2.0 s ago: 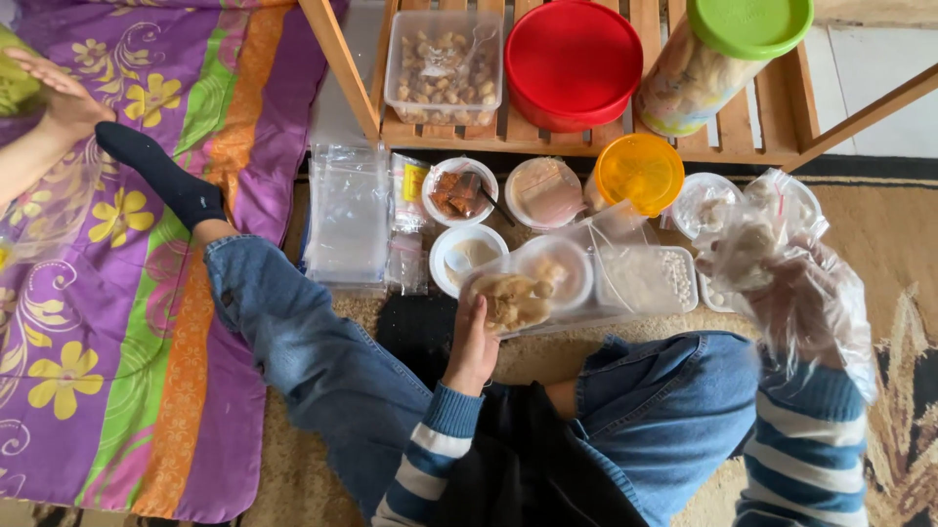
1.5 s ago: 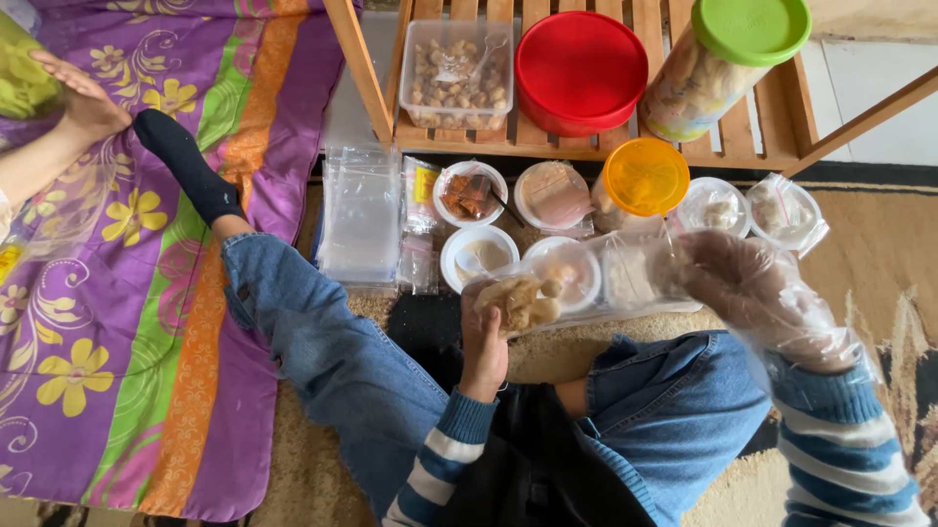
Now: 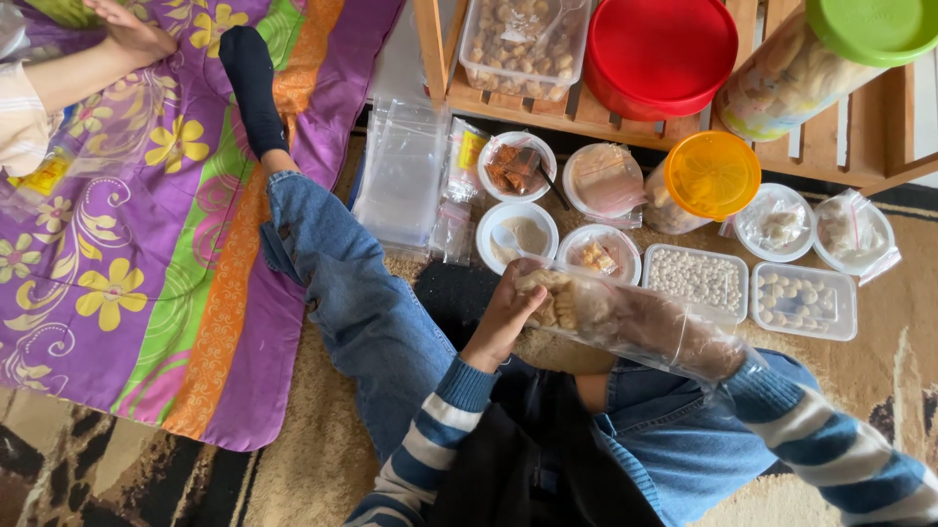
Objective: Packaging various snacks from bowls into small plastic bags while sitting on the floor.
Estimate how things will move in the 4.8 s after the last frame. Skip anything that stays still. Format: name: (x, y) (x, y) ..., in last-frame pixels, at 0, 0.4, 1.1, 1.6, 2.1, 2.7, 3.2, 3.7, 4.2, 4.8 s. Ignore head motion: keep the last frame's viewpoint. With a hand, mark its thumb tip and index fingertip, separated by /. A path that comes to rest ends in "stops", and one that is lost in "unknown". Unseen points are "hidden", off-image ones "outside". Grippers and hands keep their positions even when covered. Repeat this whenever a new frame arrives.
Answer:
clear zip bag of crackers: (616, 318) (587, 326) (493, 260) (499, 273) (526, 274) (541, 296) (587, 292) (613, 315) (588, 289) (586, 283)
small packet of orange snacks: (595, 258) (595, 258) (595, 258) (613, 246) (636, 249) (626, 302) (662, 300) (627, 333) (591, 296) (580, 293)
left hand: (546, 287)/(543, 264) (542, 312)/(531, 275) (444, 265)/(458, 266) (458, 271)/(463, 266) (477, 280)/(463, 252) (494, 281)/(488, 249) (521, 284)/(513, 246) (569, 304)/(554, 250) (501, 281)/(528, 235) (558, 273)/(561, 236)
right hand: (590, 322)/(571, 301) (581, 314)/(562, 295) (595, 253)/(606, 239) (608, 241)/(613, 235) (615, 266)/(635, 243) (630, 314)/(622, 285) (666, 323)/(647, 278) (699, 336)/(622, 284) (611, 319)/(591, 279) (581, 325)/(578, 290)

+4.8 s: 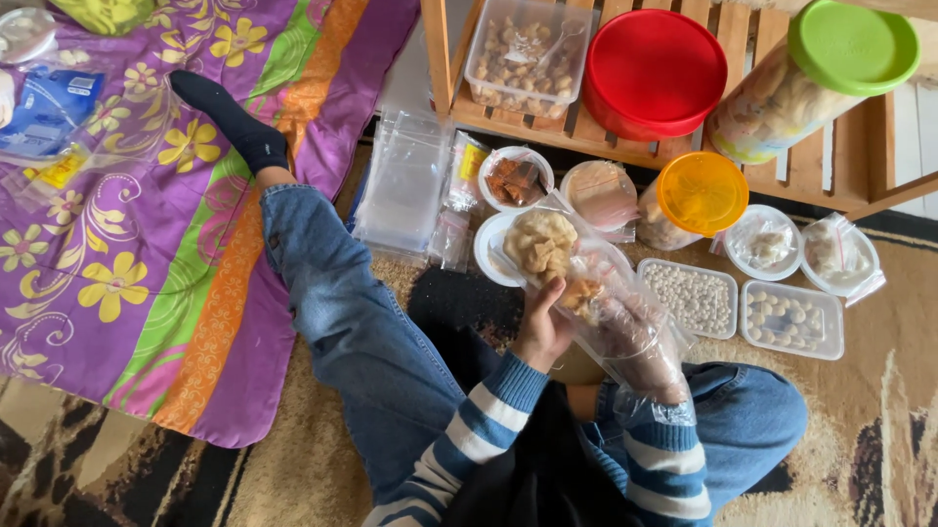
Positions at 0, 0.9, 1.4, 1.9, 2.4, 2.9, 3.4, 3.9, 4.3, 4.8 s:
clear zip bag of crackers: (586, 285) (493, 246) (450, 261) (463, 268) (487, 244) (510, 259) (524, 268) (549, 276) (565, 280) (557, 279)
small packet of orange snacks: (580, 296) (497, 255) (443, 266) (452, 269) (476, 245) (504, 256) (525, 262) (545, 269) (561, 274) (552, 278)
small packet of white puffs: hidden (576, 266) (576, 266) (581, 271) (624, 242) (614, 290) (583, 302) (563, 308) (575, 302) (557, 305)
left hand: (560, 272)/(564, 239) (493, 240)/(471, 220) (429, 252)/(429, 245) (440, 257)/(441, 247) (460, 231)/(463, 218) (490, 242)/(490, 236) (515, 253)/(496, 230) (536, 266)/(523, 242) (545, 261)/(546, 248) (527, 257)/(552, 265)
right hand: (581, 328)/(578, 294) (502, 272)/(503, 273) (587, 278)/(586, 268) (577, 286)/(570, 270) (611, 248)/(610, 240) (601, 301)/(608, 286) (573, 313)/(580, 283) (563, 326)/(559, 293) (576, 316)/(574, 282) (563, 333)/(561, 309)

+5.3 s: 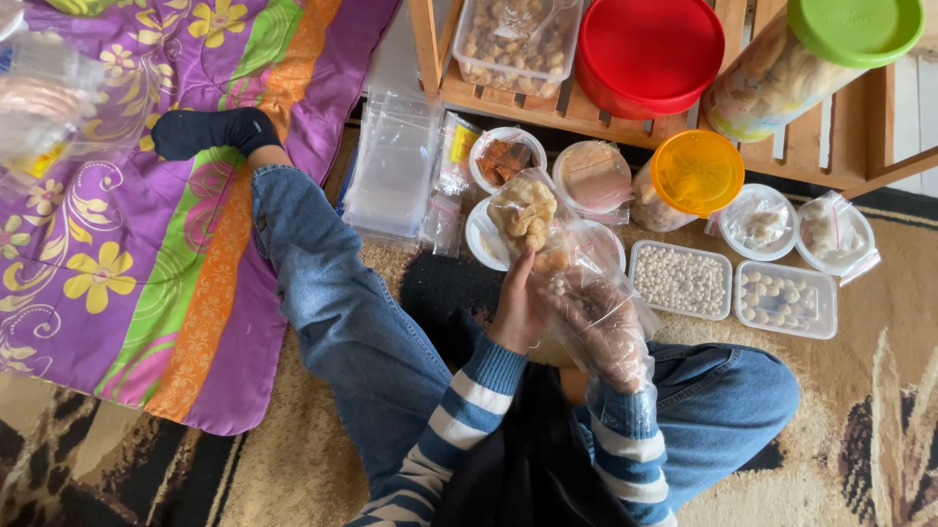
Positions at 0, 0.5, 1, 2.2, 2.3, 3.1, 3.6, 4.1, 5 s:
clear zip bag of crackers: (558, 263) (555, 264) (553, 264) (474, 240) (475, 239) (484, 237) (501, 244) (528, 256) (574, 270)
small packet of orange snacks: (553, 261) (548, 258) (545, 257) (470, 234) (471, 234) (483, 230) (501, 240) (527, 252) (566, 268)
small packet of white puffs: (554, 287) (547, 286) (542, 287) (471, 254) (472, 254) (487, 252) (513, 264) (540, 283) hidden
small packet of red chili powder: (591, 241) (591, 241) (591, 241) (591, 241) (591, 241) (602, 232) (591, 277) (587, 279) (593, 285)
left hand: (533, 241)/(543, 227) (528, 239)/(539, 230) (530, 266)/(532, 245) (458, 236)/(459, 226) (461, 234)/(461, 224) (476, 232)/(471, 221) (504, 240)/(484, 219) (541, 262)/(500, 227) (553, 252)/(548, 225)
right hand: (541, 301)/(552, 278) (554, 296)/(552, 280) (553, 310)/(551, 280) (631, 255)/(640, 243) (618, 254)/(634, 241) (629, 242)/(636, 247) (637, 295)/(647, 288) (633, 309)/(636, 285) (626, 290)/(617, 273)

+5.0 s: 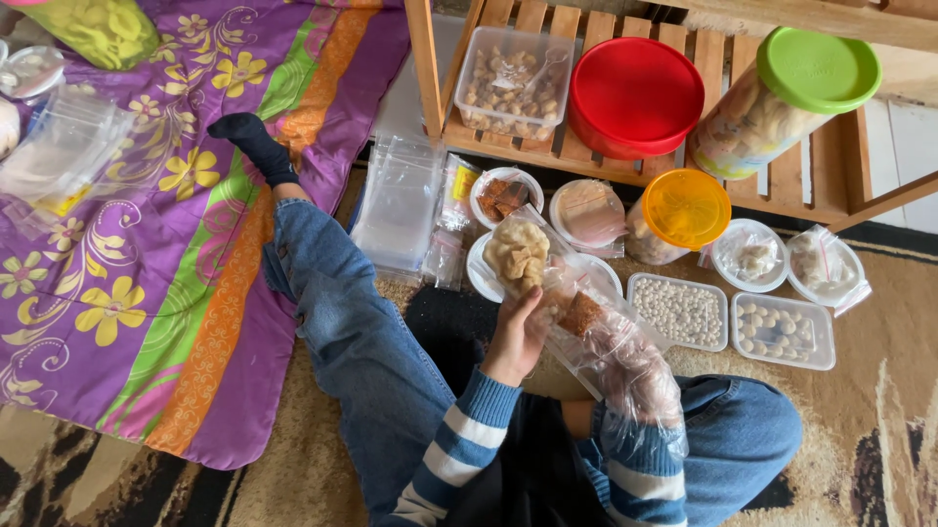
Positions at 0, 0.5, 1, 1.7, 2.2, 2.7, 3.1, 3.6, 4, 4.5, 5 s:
clear zip bag of crackers: (561, 299) (573, 297) (575, 298) (570, 298) (568, 296) (557, 311) (559, 305) (563, 306) (567, 297) (560, 299) (541, 293)
small packet of red chili powder: (580, 313) (587, 309) (584, 296) (579, 293) (572, 289) (558, 302) (561, 290) (560, 294) (565, 284) (561, 287) (536, 275)
left hand: (541, 282)/(537, 257) (554, 286)/(544, 260) (555, 287)/(546, 261) (547, 288)/(540, 264) (541, 283)/(541, 265) (509, 275)/(542, 271) (516, 277)/(533, 262) (532, 290)/(545, 262) (540, 296)/(551, 273) (542, 299)/(550, 281) (527, 278)/(531, 274)
right hand: (610, 318)/(602, 302) (597, 312)/(596, 305) (586, 306)/(589, 312) (571, 291)/(577, 296) (578, 302)/(581, 313) (574, 344)/(560, 324) (575, 345)/(582, 315) (566, 361)/(563, 327) (572, 332)/(564, 297) (560, 336)/(554, 300) (561, 335)/(551, 304)

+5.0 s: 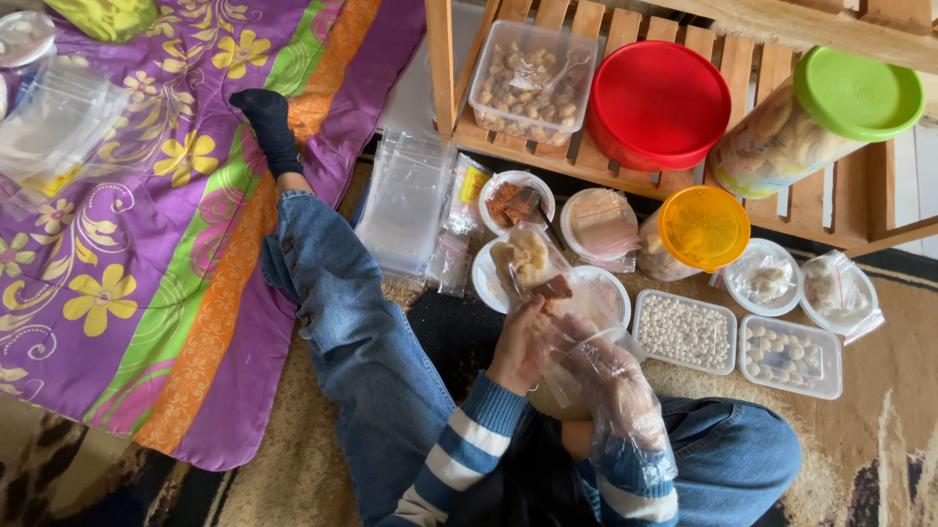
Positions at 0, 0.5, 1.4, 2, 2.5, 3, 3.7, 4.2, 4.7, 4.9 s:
clear zip bag of crackers: (557, 307) (471, 287) (487, 292) (498, 298) (518, 308) (523, 321) (570, 354) (576, 345) stops
small packet of white puffs: hidden (467, 301) (484, 308) (501, 316) (526, 325) (530, 337) hidden hidden hidden hidden
small packet of red chili powder: (553, 288) (461, 267) (483, 270) (500, 279) (523, 290) (530, 298) (570, 332) (575, 327) (574, 323) (569, 318)
small packet of beige seasoning: hidden (580, 303) (591, 323) (601, 342) (604, 353) (592, 364) (581, 386) hidden hidden hidden
left hand: (544, 291)/(546, 285) (454, 273)/(463, 271) (474, 277)/(484, 275) (494, 281)/(496, 276) (517, 297)/(502, 286) (521, 310)/(497, 294) (558, 331)/(554, 312) (560, 329)/(568, 319) (541, 315)/(559, 306) (545, 315)/(569, 313)
right hand: (577, 355)/(568, 319) (604, 309)/(616, 299) (580, 298)/(595, 294) (627, 342)/(628, 332) (626, 354)/(633, 339) (613, 365)/(617, 358) (608, 403)/(609, 352) (615, 375)/(613, 344) (602, 385)/(605, 328) (599, 386)/(597, 333)

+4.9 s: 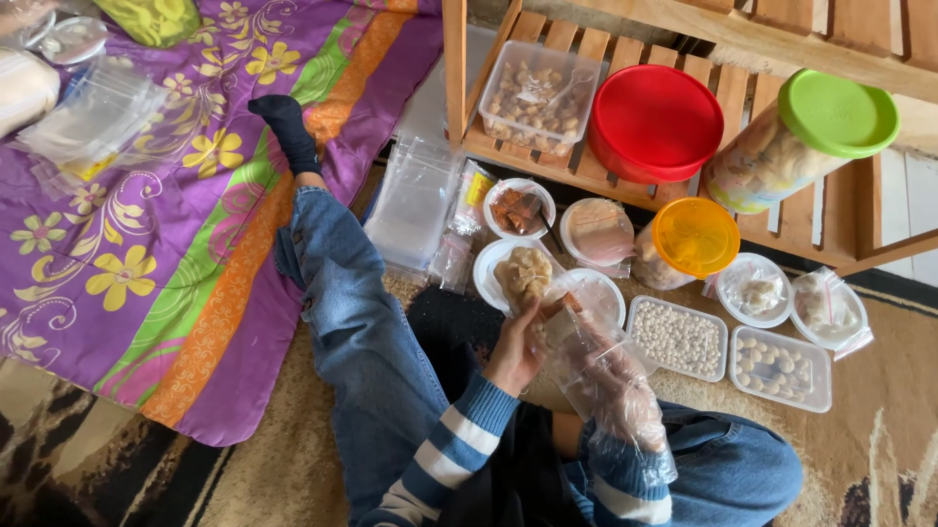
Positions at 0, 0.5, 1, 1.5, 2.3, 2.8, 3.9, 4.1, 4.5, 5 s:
clear zip bag of crackers: (566, 324) (572, 321) (571, 313) (585, 253) (553, 270) (557, 276) (569, 354) (565, 349) (589, 344) (598, 347)
small packet of red chili powder: (561, 305) (570, 305) (573, 301) (588, 239) (543, 247) (546, 258) hidden hidden hidden hidden
left hand: (539, 300)/(561, 300) (545, 299)/(563, 292) (514, 283)/(568, 283) (528, 235)/(565, 221) (528, 264)/(535, 255) (534, 287)/(542, 280) (563, 330)/(558, 323) (553, 319)/(549, 315) (570, 319)/(563, 314) (578, 323)/(572, 316)
right hand: (585, 366)/(587, 319) (571, 361)/(580, 306) (580, 350)/(587, 302) (588, 278)/(593, 240) (587, 310)/(586, 272) (582, 331)/(592, 327) (622, 360)/(615, 356) (603, 366)/(669, 315) (629, 347)/(630, 334) (644, 340)/(639, 339)

